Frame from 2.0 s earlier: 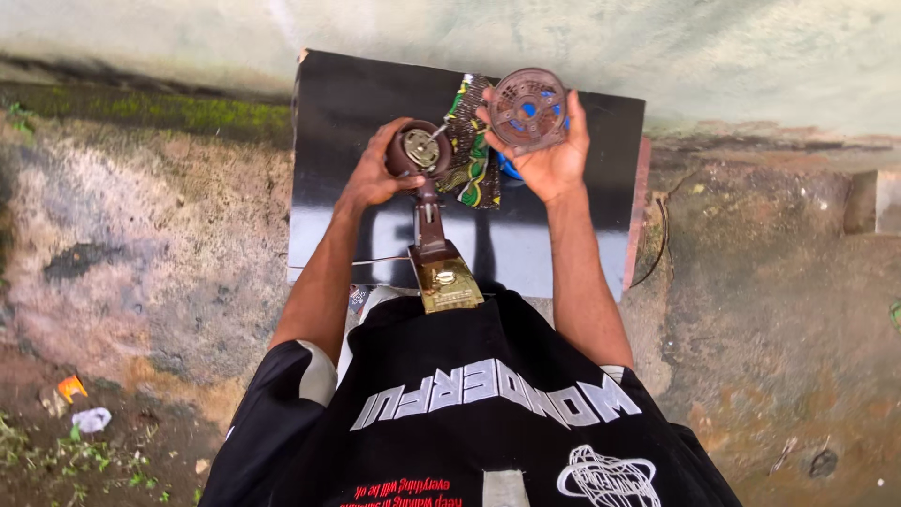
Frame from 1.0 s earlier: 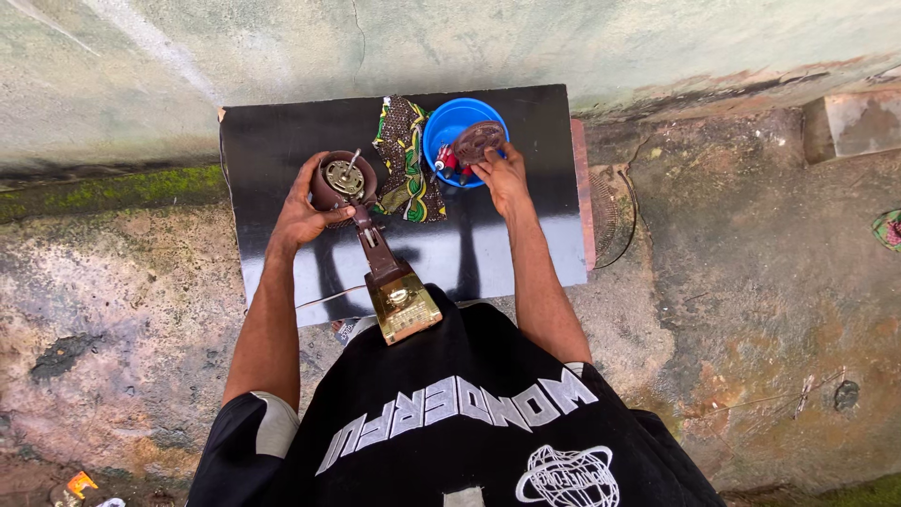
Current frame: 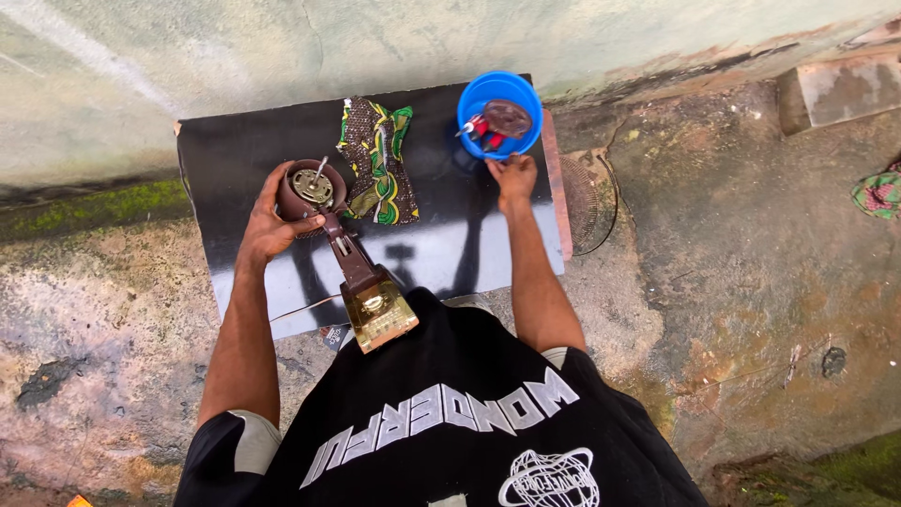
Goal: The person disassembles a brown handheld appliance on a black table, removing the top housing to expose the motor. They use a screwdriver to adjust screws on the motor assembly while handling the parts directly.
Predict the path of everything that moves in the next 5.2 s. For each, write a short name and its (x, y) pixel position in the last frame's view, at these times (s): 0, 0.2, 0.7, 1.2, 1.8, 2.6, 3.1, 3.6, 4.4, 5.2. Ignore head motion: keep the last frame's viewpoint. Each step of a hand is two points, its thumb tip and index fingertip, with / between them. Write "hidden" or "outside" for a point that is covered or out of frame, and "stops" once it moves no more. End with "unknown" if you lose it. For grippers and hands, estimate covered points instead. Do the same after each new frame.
brown plastic motor housing: (311, 192) (313, 192) (309, 199) (304, 199) (271, 189) (225, 194) (229, 183) (250, 147) (259, 169) (317, 169)
fan motor on brown and gold stand: (351, 259) (353, 259) (355, 260) (355, 260) (333, 237) (360, 222) (365, 209) (363, 226) (352, 241) (352, 241)
green patterned cloth: (376, 161) (376, 161) (376, 161) (376, 161) (376, 161) (376, 161) (376, 161) (376, 161) (398, 152) (405, 175)
left hand: (324, 226)/(293, 165) (327, 226)/(296, 165) (339, 231)/(304, 169) (344, 226)/(302, 165) (321, 209)/(262, 161) (290, 217)/(210, 173) (297, 211)/(213, 162) (316, 182)/(233, 129) (230, 199)/(269, 155) (367, 211)/(289, 136)
right hand: (511, 149)/(509, 157) (516, 151)/(512, 156) (338, 191)/(345, 167) (317, 165)/(327, 171) (318, 134)/(322, 139) (330, 114)/(333, 125) (372, 114)/(367, 125) (373, 140)/(383, 152) (414, 187)/(422, 146) (417, 172)/(423, 136)

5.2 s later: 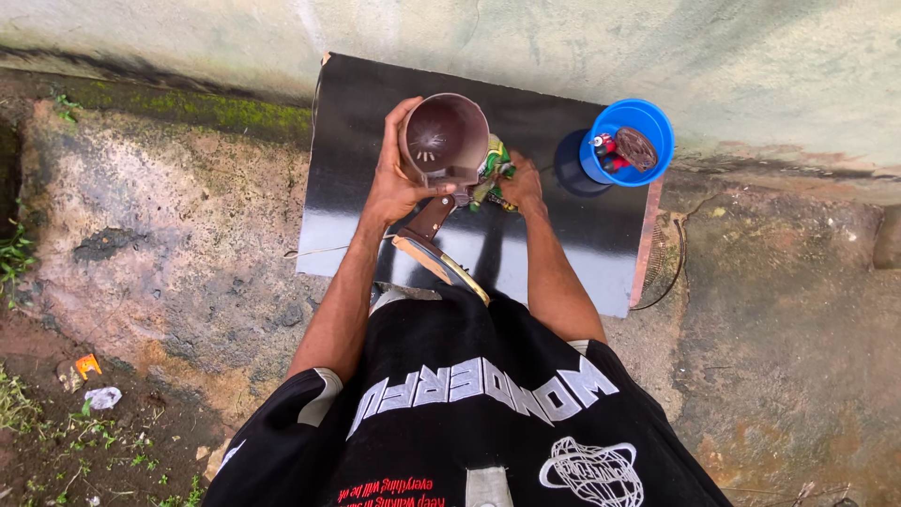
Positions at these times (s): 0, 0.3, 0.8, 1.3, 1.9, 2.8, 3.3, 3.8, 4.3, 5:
brown plastic motor housing: (445, 139) (432, 144) (420, 105) (422, 140) (524, 119) (639, 143) stops
fan motor on brown and gold stand: (432, 218) (432, 218) (432, 218) (432, 218) (432, 218) (432, 218) (432, 218) (432, 225) (421, 217) (399, 189)
green patterned cloth: (494, 173) (544, 139) (518, 121) (530, 118) (511, 196) (541, 215) (523, 184) (510, 191) (504, 192) (481, 118)
left hand: (458, 194)/(418, 101) (454, 201)/(418, 103) (372, 120)/(382, 86) (364, 114)/(408, 105) (468, 90)/(495, 95) (573, 111)/(552, 98) (419, 181)/(406, 182) (452, 225)/(430, 196) (439, 212)/(428, 193) (425, 182)/(404, 161)
right hand: (495, 174)/(513, 143) (554, 150)/(568, 140) (528, 107)/(523, 98) (554, 102)/(538, 90) (516, 169)/(511, 153) (540, 209)/(537, 203) (553, 176)/(536, 167) (520, 177)/(529, 172) (511, 176)/(519, 169) (487, 114)/(505, 87)

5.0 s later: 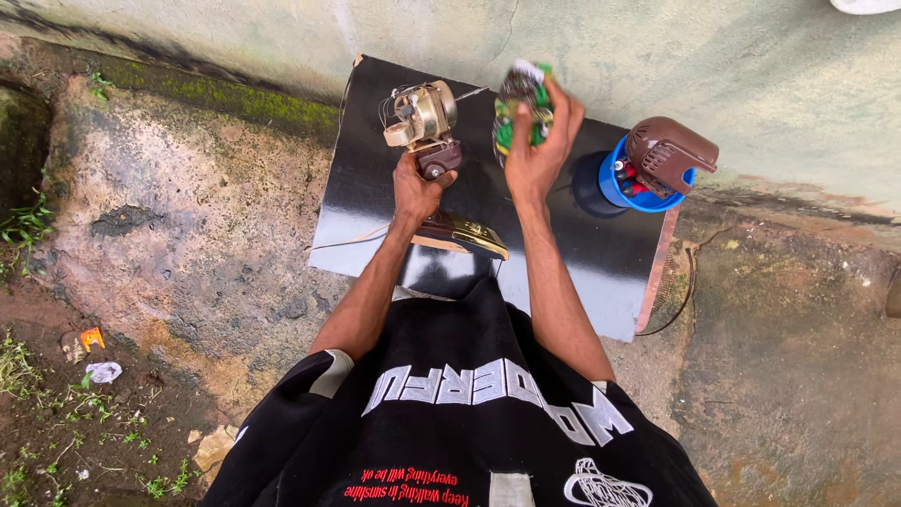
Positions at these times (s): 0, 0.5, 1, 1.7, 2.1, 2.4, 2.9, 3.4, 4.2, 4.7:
fan motor on brown and gold stand: (435, 172) (425, 157) (427, 144) (444, 156) (433, 180) (430, 183) (437, 169) (431, 179) (438, 168) (452, 160)
green patterned cloth: (521, 108) (461, 146) (455, 147) (472, 112) (522, 153) (514, 166) (513, 156) stops
screwdriver with flag-pattern handle: (624, 168) (624, 168) (624, 168) (624, 168) (624, 168) (624, 168) (624, 168) (580, 183) (510, 207) (528, 189)
left hand: (453, 174)/(435, 152) (446, 155)/(422, 140) (453, 145)/(416, 116) (448, 161)/(432, 146) (449, 179)/(438, 162) (444, 181)/(429, 161) (445, 168)/(426, 155) (431, 171)/(419, 154) (410, 185)/(406, 197) (465, 177)/(437, 155)
right hand: (524, 108)/(544, 83) (482, 148)/(462, 131) (490, 136)/(474, 110) (483, 141)/(462, 109) (543, 150)/(548, 127) (520, 174)/(539, 147) (539, 186)/(552, 171) (609, 158)/(604, 154) (501, 133)/(487, 130) (537, 148)/(540, 131)

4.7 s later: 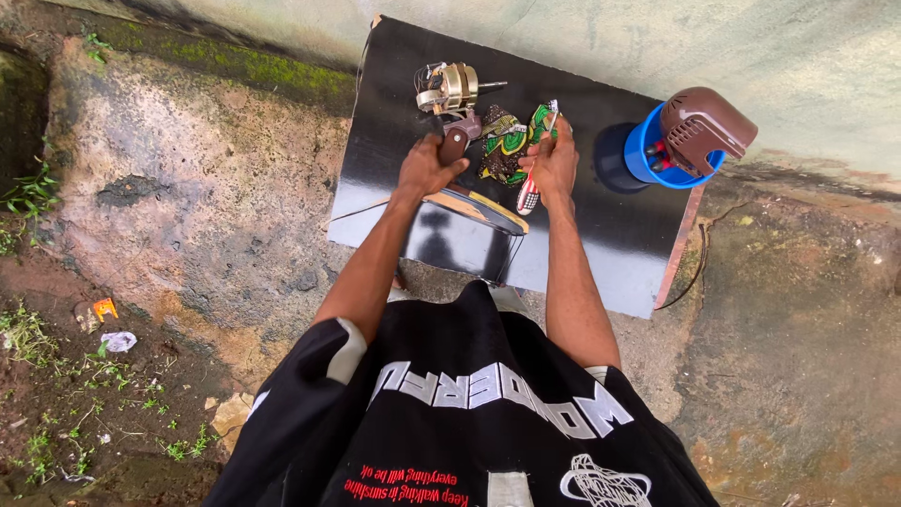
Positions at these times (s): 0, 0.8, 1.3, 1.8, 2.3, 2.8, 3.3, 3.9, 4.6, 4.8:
fan motor on brown and gold stand: (453, 152) (428, 158) (442, 175) (446, 166) (439, 164) (439, 166) (440, 165) (441, 166) (453, 174) (456, 174)
screwdriver with flag-pattern handle: (534, 180) (541, 145) (533, 167) stops
small metal bolt: hidden hidden hidden hidden (454, 149) (458, 152) (459, 151) (460, 152) (472, 163) (473, 165)
left hand: (467, 165)/(438, 141) (430, 161)/(447, 156) (443, 172)/(455, 162) (443, 155)/(461, 156) (431, 152)/(449, 154) (435, 155)/(453, 157) (435, 153)/(452, 156) (439, 157)/(454, 159) (452, 168)/(460, 160) (453, 169)/(461, 163)
right hand: (544, 135)/(548, 116) (524, 184)/(530, 133) (471, 137)/(471, 156) (459, 143)/(466, 159) (452, 151)/(455, 149) (457, 156)/(453, 143) (471, 156)/(459, 147) (462, 152)/(464, 140) (471, 161)/(469, 158) (473, 159)/(475, 151)

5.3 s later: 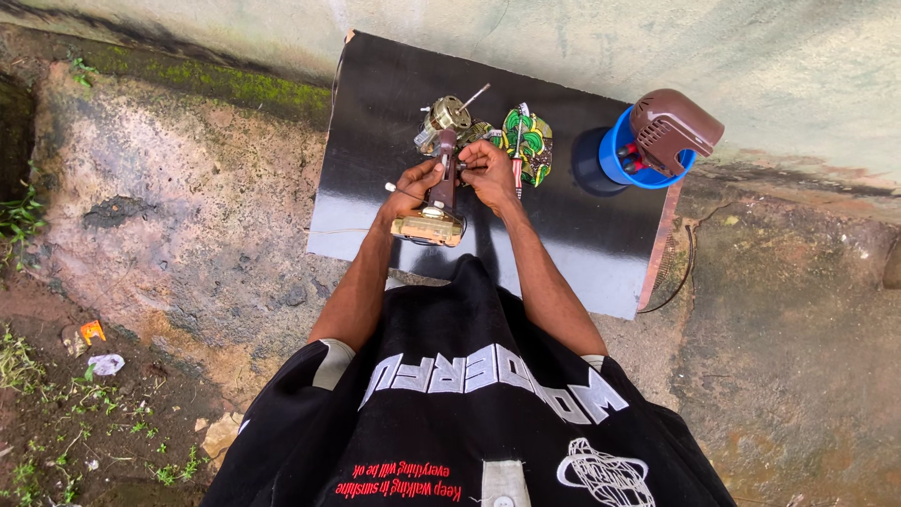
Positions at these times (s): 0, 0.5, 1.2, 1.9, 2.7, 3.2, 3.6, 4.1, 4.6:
right hand: (461, 175)/(461, 158) (461, 177)/(463, 160) (459, 178)/(460, 162) (466, 175)/(465, 169) (474, 163)/(473, 164) (485, 149)/(479, 167) (481, 158)/(471, 167) (485, 157)/(474, 168) (477, 163)/(473, 157)

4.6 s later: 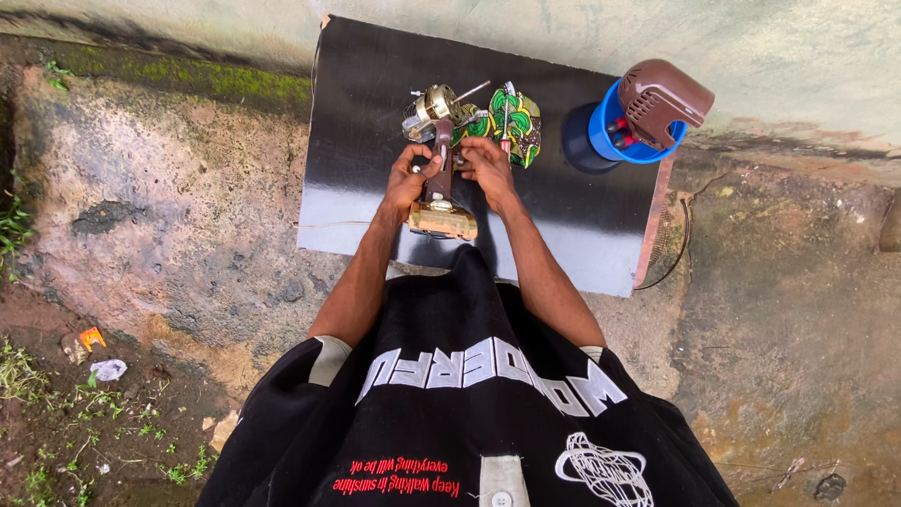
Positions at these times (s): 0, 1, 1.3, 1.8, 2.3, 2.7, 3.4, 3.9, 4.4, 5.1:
fan motor on brown and gold stand: (442, 162) (442, 165) (442, 165) (444, 166) (440, 171) (441, 173) (414, 166) (438, 152) (454, 159) (439, 154)
small metal bolt: (460, 161) (460, 162) (467, 161) (544, 123) (597, 116) hidden hidden hidden hidden hidden
left hand: (438, 161)/(431, 158) (439, 162)/(432, 157) (441, 161)/(433, 157) (440, 167)/(429, 162) (438, 168)/(426, 163) (441, 167)/(432, 151) (400, 156)/(414, 148) (424, 159)/(427, 142) (419, 153)/(426, 141) (504, 133)/(514, 126)
right hand: (467, 152)/(463, 146) (460, 162)/(459, 154) (477, 158)/(469, 157) (556, 133)/(555, 128) (585, 133)/(599, 119) (525, 135)/(525, 129) (415, 168)/(427, 133) (444, 151)/(442, 128) (460, 161)/(457, 144) (515, 136)/(499, 134)

